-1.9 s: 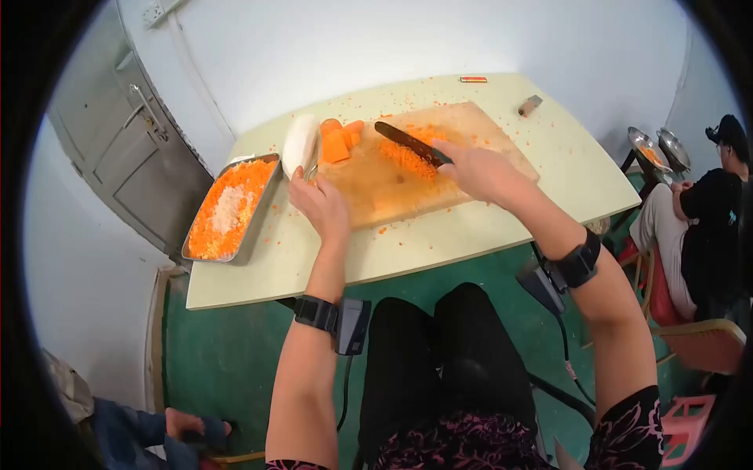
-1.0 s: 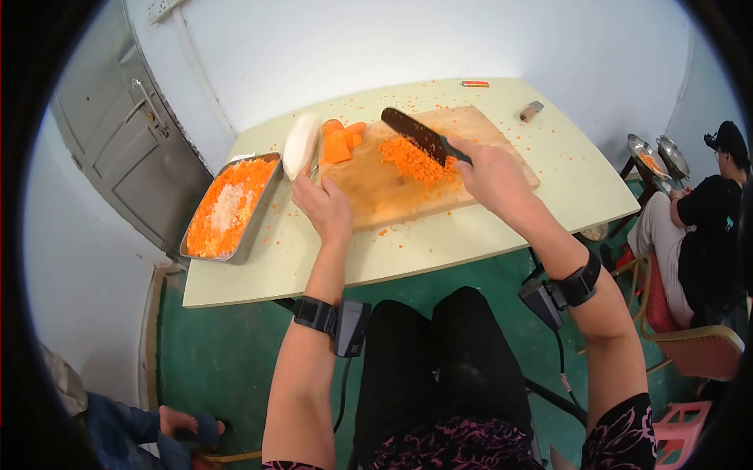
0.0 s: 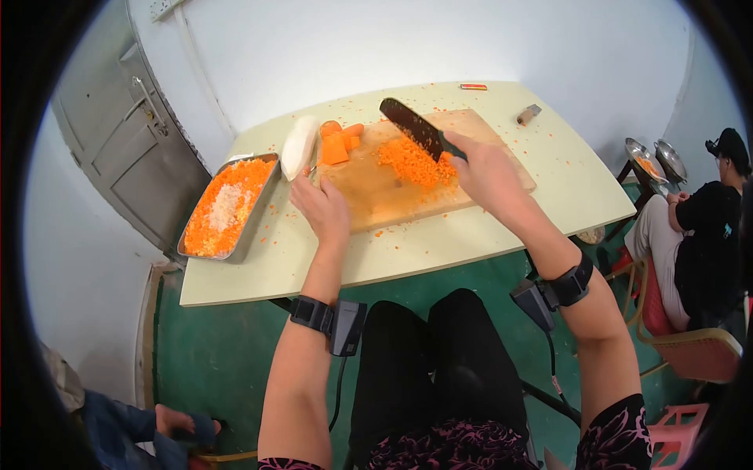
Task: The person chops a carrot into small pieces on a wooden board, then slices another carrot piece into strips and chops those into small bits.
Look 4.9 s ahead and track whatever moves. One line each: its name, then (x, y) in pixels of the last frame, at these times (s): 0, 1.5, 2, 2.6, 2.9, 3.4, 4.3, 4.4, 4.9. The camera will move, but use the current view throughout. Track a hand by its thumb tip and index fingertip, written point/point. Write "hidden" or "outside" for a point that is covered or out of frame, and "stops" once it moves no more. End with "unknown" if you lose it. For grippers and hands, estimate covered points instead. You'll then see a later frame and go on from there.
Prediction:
black kitchen knife with teal handle: (421, 129) (427, 144) (422, 147) (421, 149) (420, 149) (421, 152) (422, 133) (413, 145) (424, 131)
left hand: (324, 178)/(308, 169) (325, 177)/(310, 167) (325, 180)/(310, 169) (323, 180)/(310, 168) (323, 179)/(309, 168) (322, 180)/(311, 168) (327, 177)/(328, 179) stops

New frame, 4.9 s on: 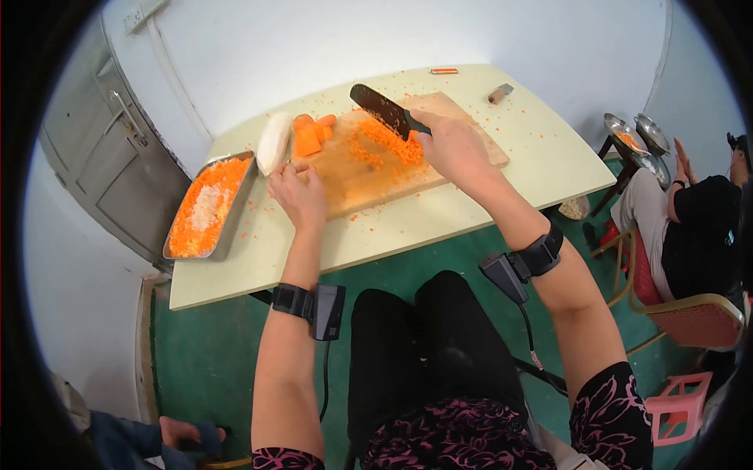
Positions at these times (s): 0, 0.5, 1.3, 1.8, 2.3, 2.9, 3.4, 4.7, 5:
black kitchen knife with teal handle: (389, 113) (387, 130) (439, 102) (452, 107) (449, 117) (393, 106) (384, 124) stops
left hand: (309, 170)/(303, 168) (311, 170)/(307, 169) (381, 175)/(382, 166) (436, 197)/(443, 195) (365, 137)/(366, 128) (347, 163)/(347, 149) (341, 160)/(338, 148) stops
right hand: (418, 138)/(414, 118) (412, 147)/(407, 127) (459, 122)/(456, 119) (474, 138)/(470, 134) (473, 154)/(469, 134) (425, 140)/(420, 121) (415, 150)/(411, 130) stops

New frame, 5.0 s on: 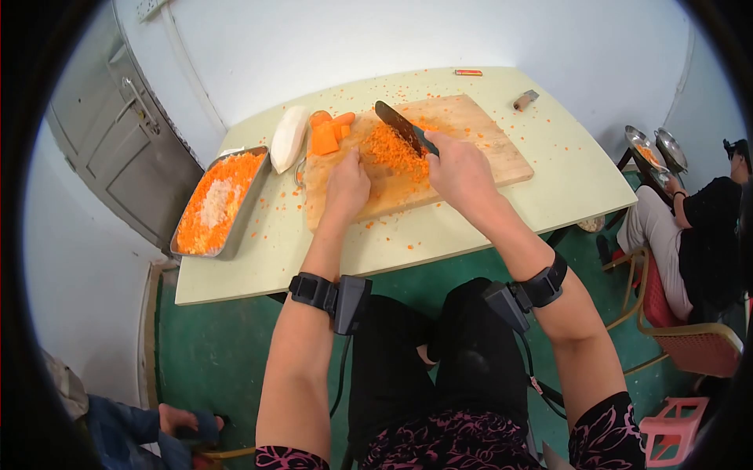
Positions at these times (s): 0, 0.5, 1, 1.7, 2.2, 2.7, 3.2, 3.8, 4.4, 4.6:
black kitchen knife with teal handle: (405, 128) (418, 122) (439, 118) (386, 170) (419, 138) (428, 152) (414, 124) (396, 129) (399, 118) (396, 130)
pile of finely chopped carrot: (395, 147) (395, 147) (395, 147) (395, 147) (414, 148) (398, 138) stops
left hand: (358, 162)/(357, 152) (374, 196)/(369, 183) (365, 138)/(367, 135) (290, 195)/(272, 193) (296, 194)/(282, 190) (296, 193)/(288, 187) (298, 192)/(291, 186) (303, 195)/(305, 185) (303, 195)/(310, 187) (304, 194)/(311, 187)
right hand: (434, 155)/(432, 136) (454, 150)/(456, 129) (477, 154)/(478, 143) (453, 179)/(444, 164) (472, 156)/(466, 140) (490, 162)/(480, 147) (442, 155)/(441, 134) (426, 154)/(426, 133) (427, 151)/(428, 132) (423, 155)/(424, 137)

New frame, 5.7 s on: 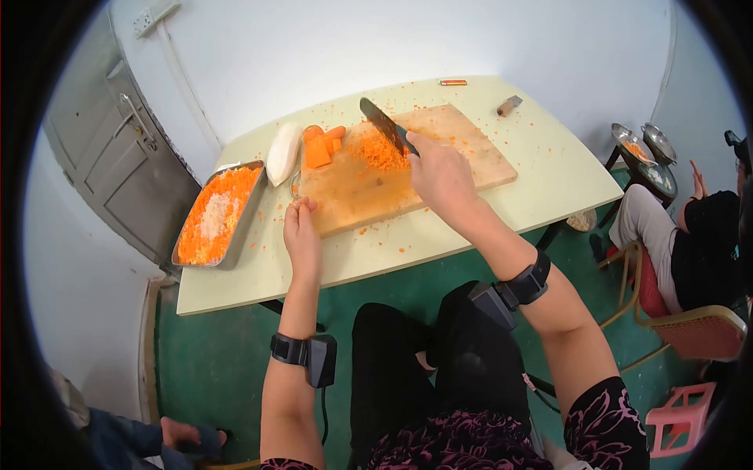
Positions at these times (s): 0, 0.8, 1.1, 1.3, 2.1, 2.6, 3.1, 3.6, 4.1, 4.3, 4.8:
black kitchen knife with teal handle: (388, 126) (421, 118) (426, 118) (430, 114) (435, 131) (449, 123) (449, 128) (469, 122) (464, 123) stops
left hand: (301, 204)/(308, 199) (307, 201)/(308, 193) (333, 138)/(339, 143) (359, 115)/(406, 136) (316, 86)/(355, 95) (464, 176)/(452, 131) (437, 148)/(423, 115) (376, 113)/(376, 111) (379, 123)/(381, 110) (377, 121)/(378, 111) (389, 122)/(387, 111)
right hand: (412, 161)/(412, 142) (471, 146)/(462, 145) (474, 152)/(465, 147) (477, 149)/(466, 144) (483, 167)/(471, 159) (484, 165)/(475, 157) (484, 167)/(474, 158) (492, 162)/(484, 153) stops

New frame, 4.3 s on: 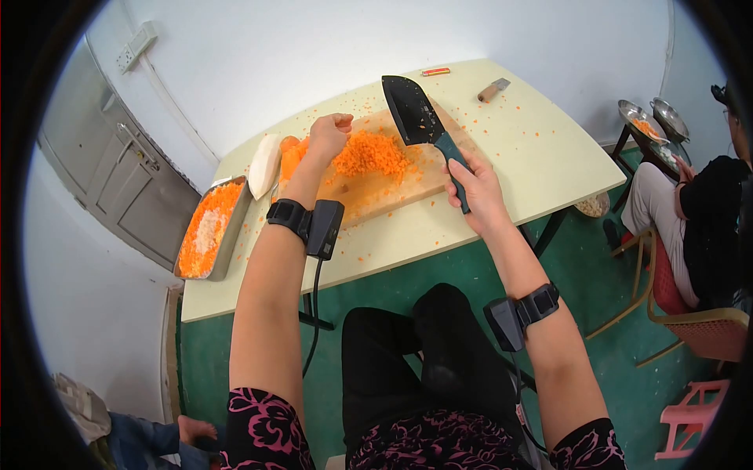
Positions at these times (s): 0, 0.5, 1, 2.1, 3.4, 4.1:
block-shaped carrot piece: hidden hidden (293, 162) (294, 161) (328, 189) (344, 179)
left hand: (344, 126)/(347, 114) (354, 125)/(354, 114) (297, 165)/(281, 148) (296, 173)/(286, 156) (340, 202)/(319, 193) (349, 190)/(331, 186)
right hand: (449, 161)/(445, 149) (449, 161)/(447, 148) (447, 162)/(444, 150) (446, 164)/(445, 150) (471, 152)/(467, 144) (476, 147)/(470, 143)

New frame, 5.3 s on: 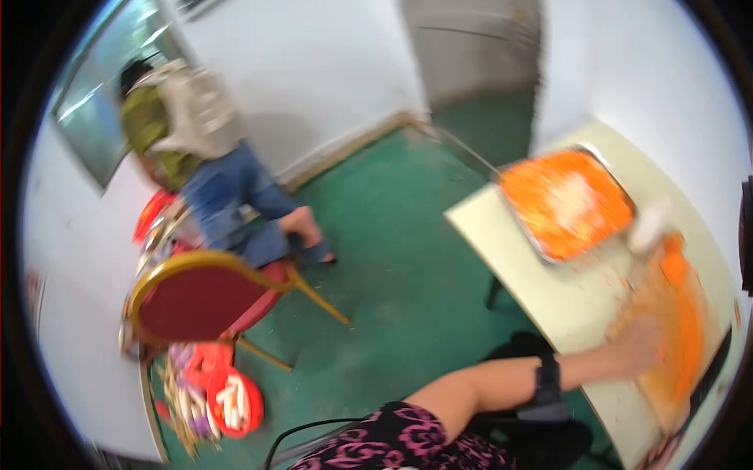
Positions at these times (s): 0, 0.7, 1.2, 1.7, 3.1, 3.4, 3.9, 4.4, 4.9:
black kitchen knife with teal handle: (709, 376) (702, 387) (702, 390) (702, 389) (701, 352) (682, 364) (671, 370) (676, 371) (680, 371)
block-shaped carrot piece: hidden (653, 344) (649, 344) (652, 351) (655, 359) stops
block-shaped carrot piece: hidden hidden hidden (648, 348) (654, 335) (657, 323) stops
left hand: (649, 357)/(650, 345) (646, 355)/(657, 333) (647, 342)/(653, 329) (645, 369)/(656, 344) (647, 341)/(657, 328) (651, 342)/(664, 332) (648, 371)/(657, 367) (649, 372)/(664, 365) (649, 369)/(663, 364)
right hand: (677, 436)/(682, 425) (670, 442)/(684, 427) (672, 440)/(684, 427) (671, 441)/(684, 428) (688, 397)/(694, 384) (663, 423)/(680, 396) (653, 440)/(671, 408) (661, 434)/(677, 409) (669, 427)/(678, 414)

